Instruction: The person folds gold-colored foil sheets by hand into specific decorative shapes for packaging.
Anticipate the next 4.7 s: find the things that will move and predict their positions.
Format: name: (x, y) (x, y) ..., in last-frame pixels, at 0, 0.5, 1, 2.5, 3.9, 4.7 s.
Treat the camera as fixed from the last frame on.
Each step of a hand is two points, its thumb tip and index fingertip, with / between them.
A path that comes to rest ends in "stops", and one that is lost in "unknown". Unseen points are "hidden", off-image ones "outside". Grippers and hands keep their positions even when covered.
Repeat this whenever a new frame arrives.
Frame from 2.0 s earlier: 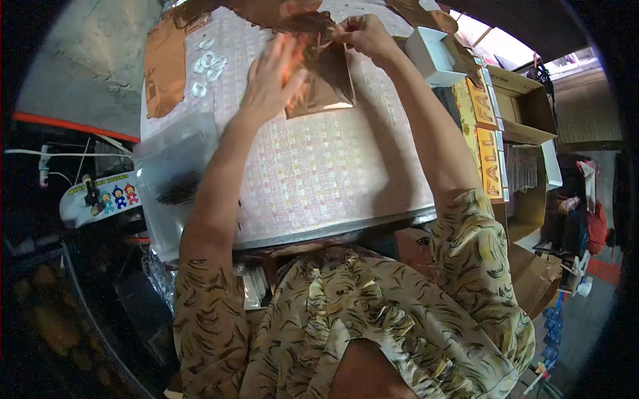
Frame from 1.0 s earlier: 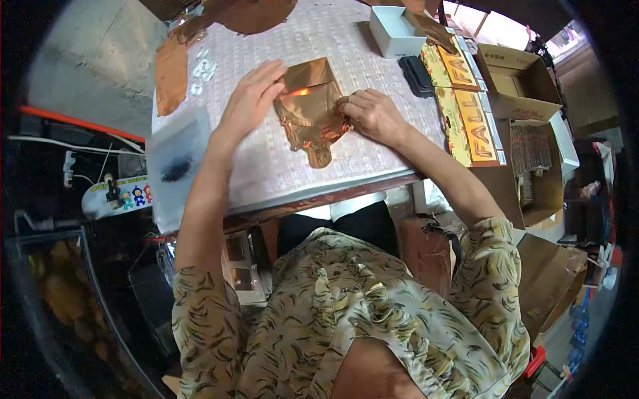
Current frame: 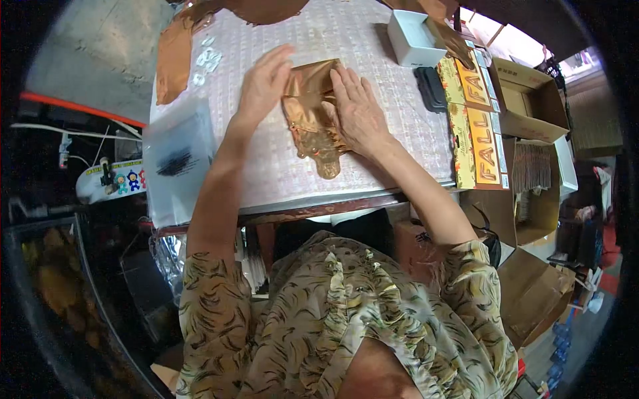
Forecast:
left hand: (294, 69)/(297, 54) (275, 77)/(277, 70) (279, 73)/(280, 68) (287, 68)/(284, 67) (279, 71)/(280, 69) (279, 63)/(284, 55)

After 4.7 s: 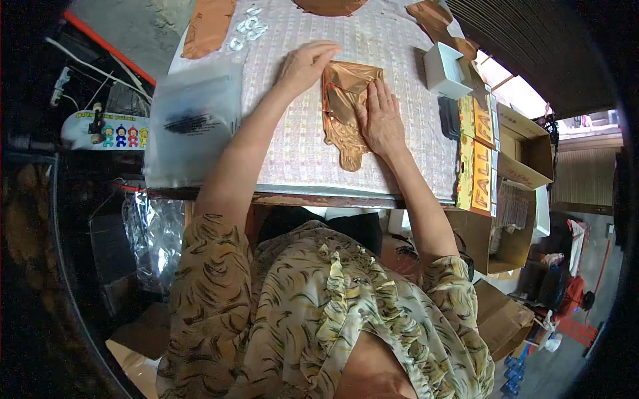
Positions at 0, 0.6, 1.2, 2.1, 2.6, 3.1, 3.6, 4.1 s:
gold foil balloon sheet: (349, 109) (349, 113) (349, 114) (359, 114) (357, 110) (361, 108) (363, 87) (357, 98)
left hand: (330, 53)/(335, 48) (344, 91)/(353, 69) (340, 108)/(354, 73) (342, 110)/(354, 72) (340, 107)/(354, 66) (331, 121)/(352, 112) (340, 108)/(340, 104) (327, 111)/(332, 99)
right hand: (358, 105)/(374, 82) (358, 105)/(374, 83) (355, 109)/(368, 83) (395, 118)/(384, 102) (389, 120)/(381, 109) (396, 117)/(384, 109) (389, 120)/(388, 107) (389, 120)/(386, 109)

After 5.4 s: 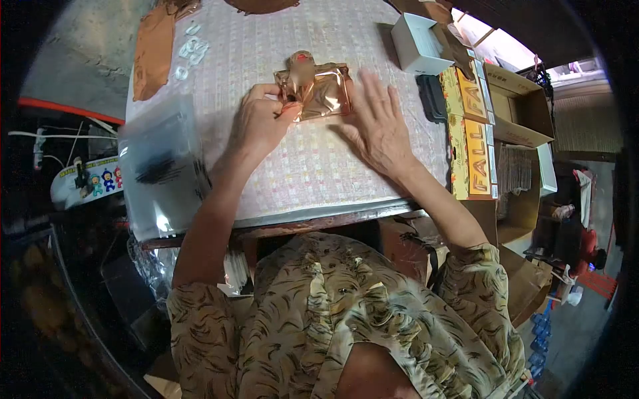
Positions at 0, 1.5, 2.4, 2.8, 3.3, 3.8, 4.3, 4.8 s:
left hand: (295, 111)/(287, 112) (308, 109)/(305, 78) (309, 112)/(306, 79) (306, 109)/(309, 69) (306, 105)/(298, 67) (291, 98)/(277, 62) (307, 82)/(291, 66) (313, 76)/(301, 63)
right hand: (339, 122)/(356, 80) (325, 128)/(335, 87) (348, 105)/(361, 71) (332, 105)/(350, 67) (338, 104)/(355, 73) (307, 137)/(324, 93) stops

